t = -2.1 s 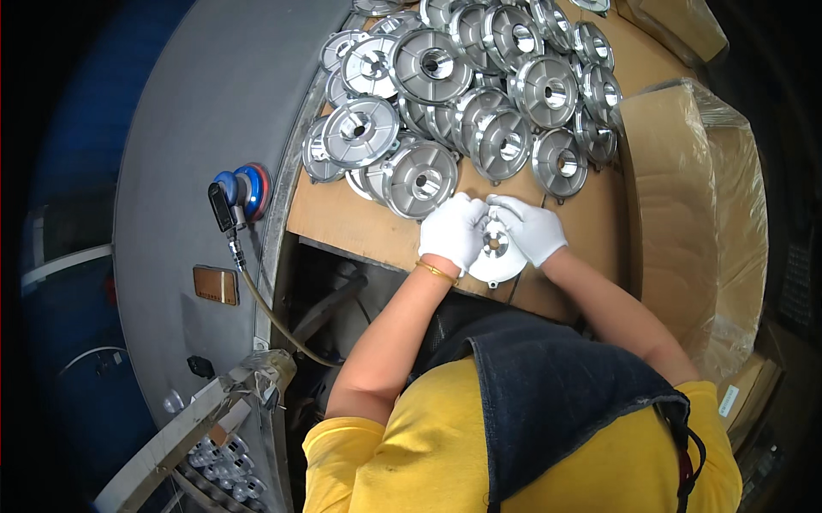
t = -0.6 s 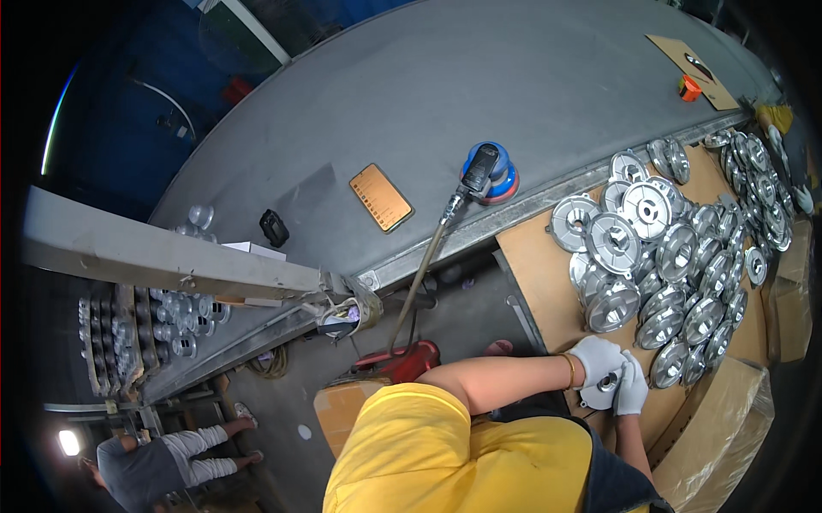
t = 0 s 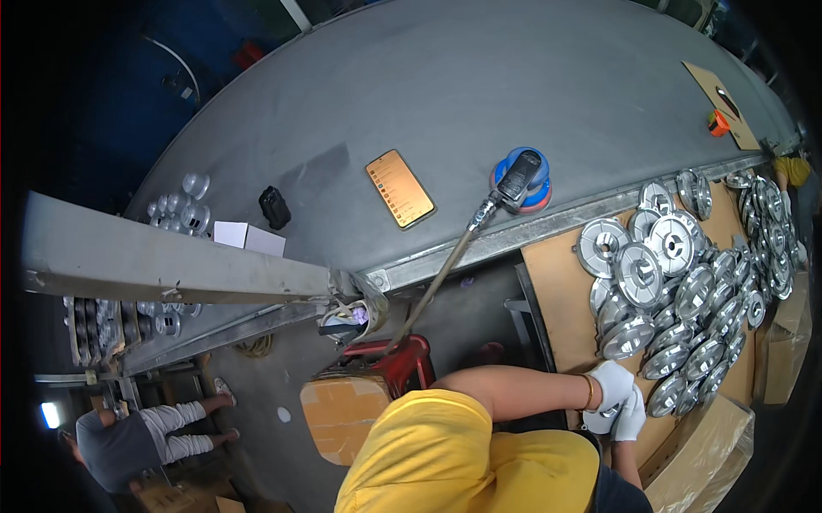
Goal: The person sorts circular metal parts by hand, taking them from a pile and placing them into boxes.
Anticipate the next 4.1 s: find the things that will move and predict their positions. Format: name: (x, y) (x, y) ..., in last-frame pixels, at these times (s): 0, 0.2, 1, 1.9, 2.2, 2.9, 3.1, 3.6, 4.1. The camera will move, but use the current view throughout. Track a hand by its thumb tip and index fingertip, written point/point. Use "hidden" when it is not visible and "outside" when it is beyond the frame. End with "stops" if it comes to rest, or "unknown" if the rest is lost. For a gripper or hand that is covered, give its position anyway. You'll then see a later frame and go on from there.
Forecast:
round metal cover: (602, 413) (611, 426) (605, 418) (604, 407) (599, 399) (637, 468) (714, 505) (681, 488) (668, 452)
small gray abrasive piece: hidden hidden hidden (594, 319) (570, 274) hidden hidden hidden hidden
left hand: (617, 395)/(617, 390) (640, 406)/(639, 399) (626, 395)/(624, 390) (594, 331)/(598, 325) (562, 287)/(571, 264) (572, 310)/(601, 284) (571, 346)/(621, 328) (592, 324)/(618, 326) (573, 335)/(591, 316)
right hand: (633, 392)/(629, 383) (643, 404)/(643, 408) (636, 398)/(633, 389) (613, 390)/(627, 390) (635, 387)/(627, 383) (639, 480)/(647, 468) outside/(725, 510) (688, 494)/(697, 484) (680, 455)/(685, 447)

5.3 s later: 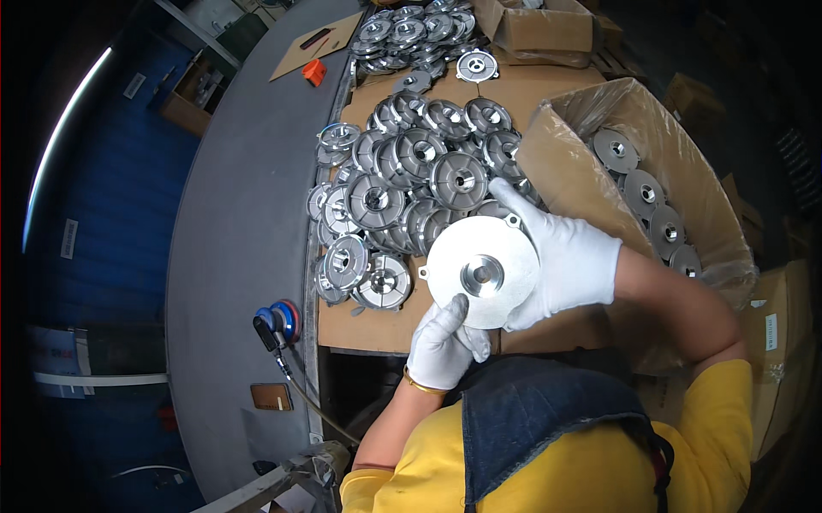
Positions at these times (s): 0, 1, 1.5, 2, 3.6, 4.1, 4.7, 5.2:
round metal cover: (482, 272) (464, 311) (457, 304) stops
small gray abrasive piece: hidden hidden (356, 310) (432, 304) (431, 307) (433, 305) (452, 319) (451, 323)
left hand: (453, 295)/(481, 290) (356, 312)/(343, 305) (363, 309)/(354, 309) (437, 307)/(434, 307) (435, 307)/(431, 308) (438, 306)/(435, 307) (454, 317)/(451, 317) (456, 324)/(453, 326)
right hand: (512, 313)/(511, 184) (486, 305)/(483, 297) (471, 303)/(474, 308) stops

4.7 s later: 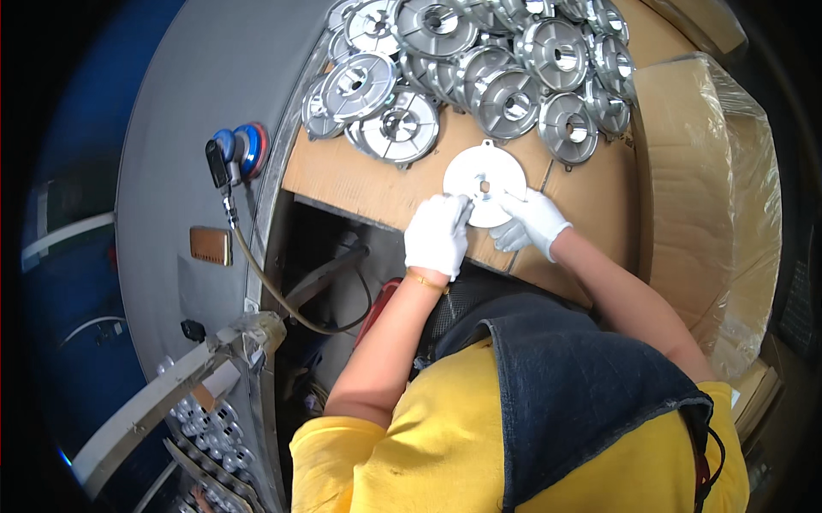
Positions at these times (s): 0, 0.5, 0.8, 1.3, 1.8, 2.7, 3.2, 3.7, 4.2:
round metal cover: (484, 186) (484, 184) (483, 179) (485, 179) (486, 179) (502, 225) (626, 161) (774, 222) (668, 249)
round metal cover: (398, 124) (398, 124) (398, 124) (398, 124) (398, 124) (398, 124) (398, 124) (407, 120) (456, 162)
small gray abrasive piece: (466, 204) (465, 209) (454, 164) (457, 184) (463, 212) (339, 171) hidden hidden hidden
left hand: (470, 203)/(465, 201) (470, 213)/(465, 214) (457, 166)/(451, 166) (458, 188)/(455, 188) (470, 215)/(464, 214) (345, 173)/(339, 166) (394, 169)/(409, 125) (398, 151)/(417, 134) (428, 159)/(422, 135)
right hand: (500, 191)/(495, 202) (497, 193)/(495, 200) (498, 191)/(494, 197) (500, 190)/(497, 195) (500, 189)/(498, 196) (532, 238)/(532, 231) (658, 195)/(643, 173) (785, 250)/(782, 233) (681, 246)/(679, 231)

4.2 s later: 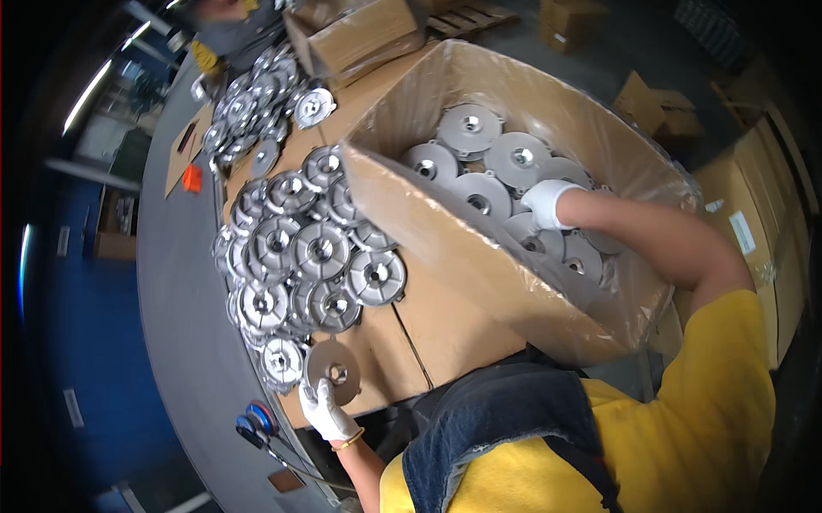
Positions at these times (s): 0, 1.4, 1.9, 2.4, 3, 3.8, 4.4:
round metal cover: (333, 372) (607, 260) hidden hidden hidden hidden hidden
round metal cover: (281, 360) (283, 356) (299, 359) (382, 334) (479, 124) (465, 121) hidden
round metal cover: (262, 305) (262, 305) (262, 305) (262, 305) (262, 305) (273, 340) (435, 174)
left hand: (322, 381)/(313, 369) (296, 379)/(281, 355) (319, 380)/(313, 364) (352, 387)/(370, 345) (306, 333)/(287, 293) (286, 360)/(274, 347) (332, 320)/(310, 294)
right hand: (537, 226)/(529, 215) (596, 272)/(585, 253) (498, 185)/(495, 177) (392, 319)/(386, 294) (497, 121)/(496, 118) (475, 105)/(470, 92) (457, 158)/(447, 151)

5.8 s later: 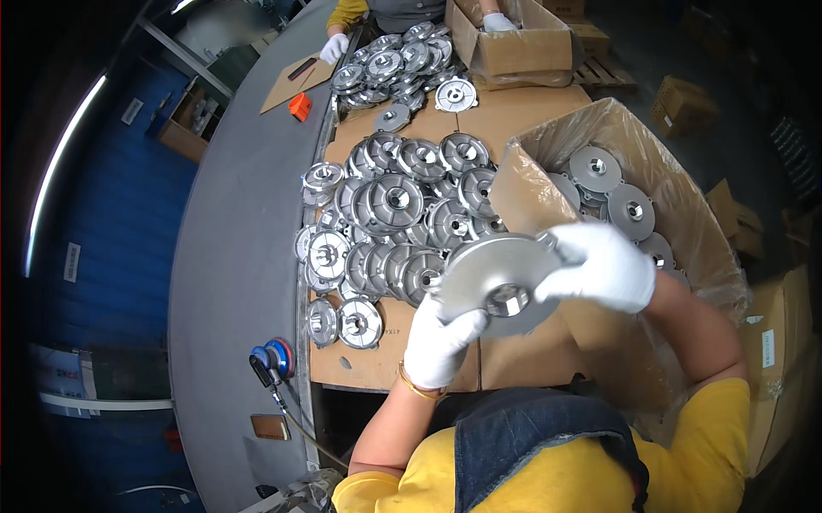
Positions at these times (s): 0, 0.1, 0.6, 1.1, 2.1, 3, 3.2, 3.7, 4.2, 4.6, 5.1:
round metal cover: (501, 285) (546, 258) (660, 232) (655, 242) (657, 238) (657, 238) (657, 238) (659, 253) hidden hidden hidden
round metal cover: (394, 201) (394, 201) (394, 201) (397, 198) (560, 287) (686, 301) stops
round metal cover: hidden hidden hidden hidden (378, 207) (378, 207) (378, 207) (378, 207) (381, 215) (375, 224) (359, 251)
left hand: (482, 313)/(478, 264) (471, 315)/(465, 272) (396, 249)/(395, 215) (389, 228)/(394, 219) (508, 330)/(510, 299) (390, 259)/(383, 226) (388, 259)/(382, 226) (394, 257)/(388, 226) (396, 255)/(390, 237) (393, 250)/(388, 239) (371, 287)/(370, 281)
right hand: (550, 295)/(532, 252) (583, 255)/(566, 216) (685, 235)/(673, 228) (666, 254)/(662, 257) (588, 297)/(573, 254) (702, 305)/(692, 291) (695, 304)/(680, 287) (660, 240)/(645, 232) (643, 226)/(648, 213) (633, 236)/(647, 197) (631, 203)/(623, 186)

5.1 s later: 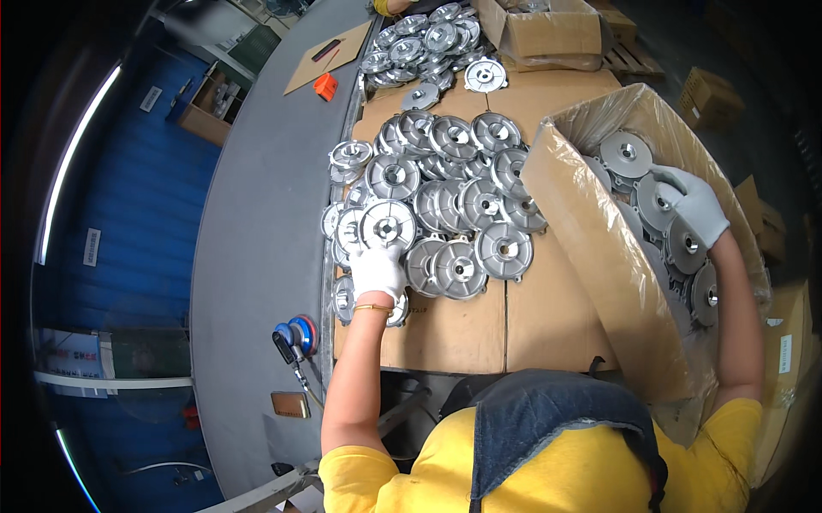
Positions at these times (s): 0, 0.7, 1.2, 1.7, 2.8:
round metal cover: (387, 227) (423, 227) (633, 135) (586, 168) (590, 167)
left hand: (397, 264)/(397, 258) (385, 239)/(392, 236) (471, 209)/(454, 186) (473, 205)/(457, 188) (501, 192)/(514, 178)
right hand: (662, 189)/(654, 171) (569, 266)/(555, 237) (645, 146)/(639, 130) (592, 179)/(606, 158) (551, 254)/(539, 240)

